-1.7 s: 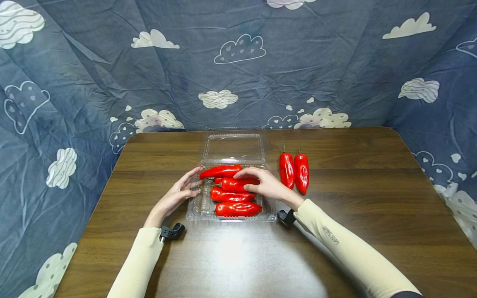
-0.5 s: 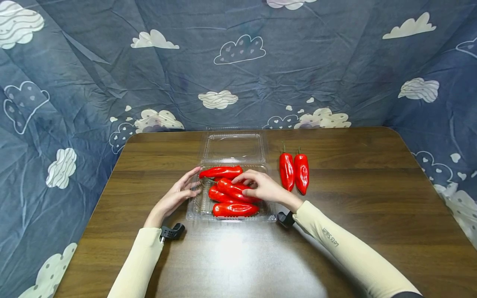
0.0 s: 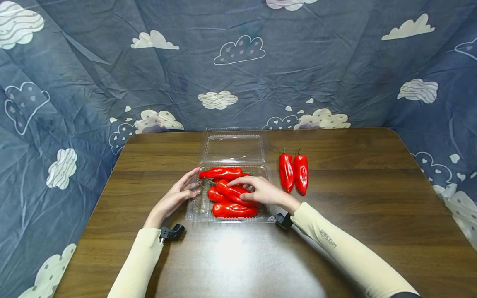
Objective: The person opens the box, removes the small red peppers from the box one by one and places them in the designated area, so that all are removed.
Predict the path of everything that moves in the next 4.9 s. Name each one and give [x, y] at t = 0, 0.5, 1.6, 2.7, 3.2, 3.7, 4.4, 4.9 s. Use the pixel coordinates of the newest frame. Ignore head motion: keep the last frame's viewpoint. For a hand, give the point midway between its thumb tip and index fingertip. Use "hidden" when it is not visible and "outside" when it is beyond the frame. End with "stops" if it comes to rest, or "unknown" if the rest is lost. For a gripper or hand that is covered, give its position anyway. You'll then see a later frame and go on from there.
red pepper: [235, 193] [238, 194] [249, 186] [267, 178] [274, 176] [284, 175] [294, 174] [301, 172]
right hand: [242, 191] [242, 190] [252, 181] [271, 172] [279, 170] [289, 169] [300, 168] [306, 166]

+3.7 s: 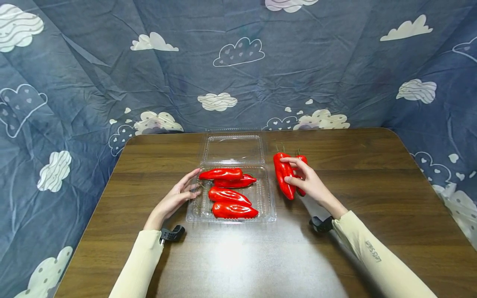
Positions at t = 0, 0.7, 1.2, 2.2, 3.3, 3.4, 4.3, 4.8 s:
red pepper: [284, 175] [294, 174] [301, 172] [315, 171] stops
right hand: [289, 169] [300, 168] [306, 166] [320, 163] [322, 166] [322, 167] [326, 162] [321, 160]

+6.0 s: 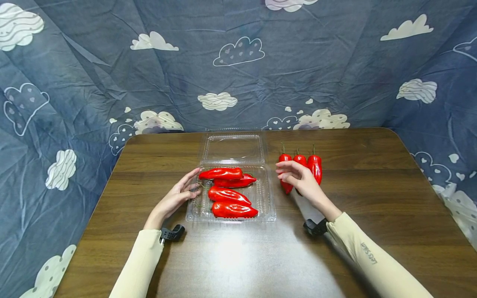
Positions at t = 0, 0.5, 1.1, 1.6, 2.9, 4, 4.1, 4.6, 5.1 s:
red pepper: [234, 210] [234, 210] [234, 210] [234, 210] [235, 208] [243, 192] [244, 192] [246, 189] [252, 186]
right hand: [285, 171] [272, 174] [256, 182] [244, 196] [238, 205] [246, 186] [247, 186] [252, 183] [257, 179]

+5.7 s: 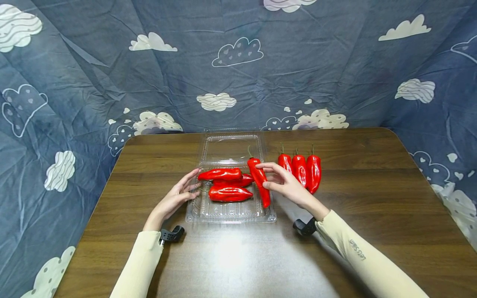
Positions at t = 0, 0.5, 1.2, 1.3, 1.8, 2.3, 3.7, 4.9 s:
red pepper: [261, 181] [270, 178] [282, 177] [284, 177] [295, 175] [302, 174] [323, 171] [328, 174]
right hand: [266, 175] [277, 171] [290, 170] [293, 170] [303, 168] [311, 166] [330, 163] [335, 166]

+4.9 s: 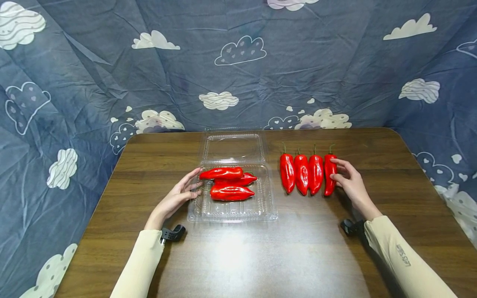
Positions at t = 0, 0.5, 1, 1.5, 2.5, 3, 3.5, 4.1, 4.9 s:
right hand: [338, 166] [338, 164] [339, 163] [341, 160] [311, 164] [294, 173] [278, 176] [261, 178] [250, 184]

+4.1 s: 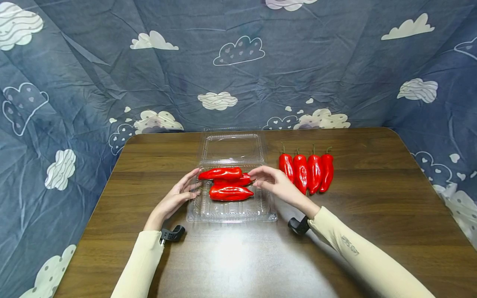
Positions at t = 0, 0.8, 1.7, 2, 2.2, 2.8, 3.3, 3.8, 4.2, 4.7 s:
red pepper: [230, 193] [230, 193] [229, 193] [229, 197] [229, 199] [230, 203] [231, 202] [231, 202] [232, 202] [234, 193]
right hand: [260, 178] [249, 184] [238, 188] [237, 192] [239, 195] [242, 198] [236, 203] [237, 204] [238, 203] [239, 192]

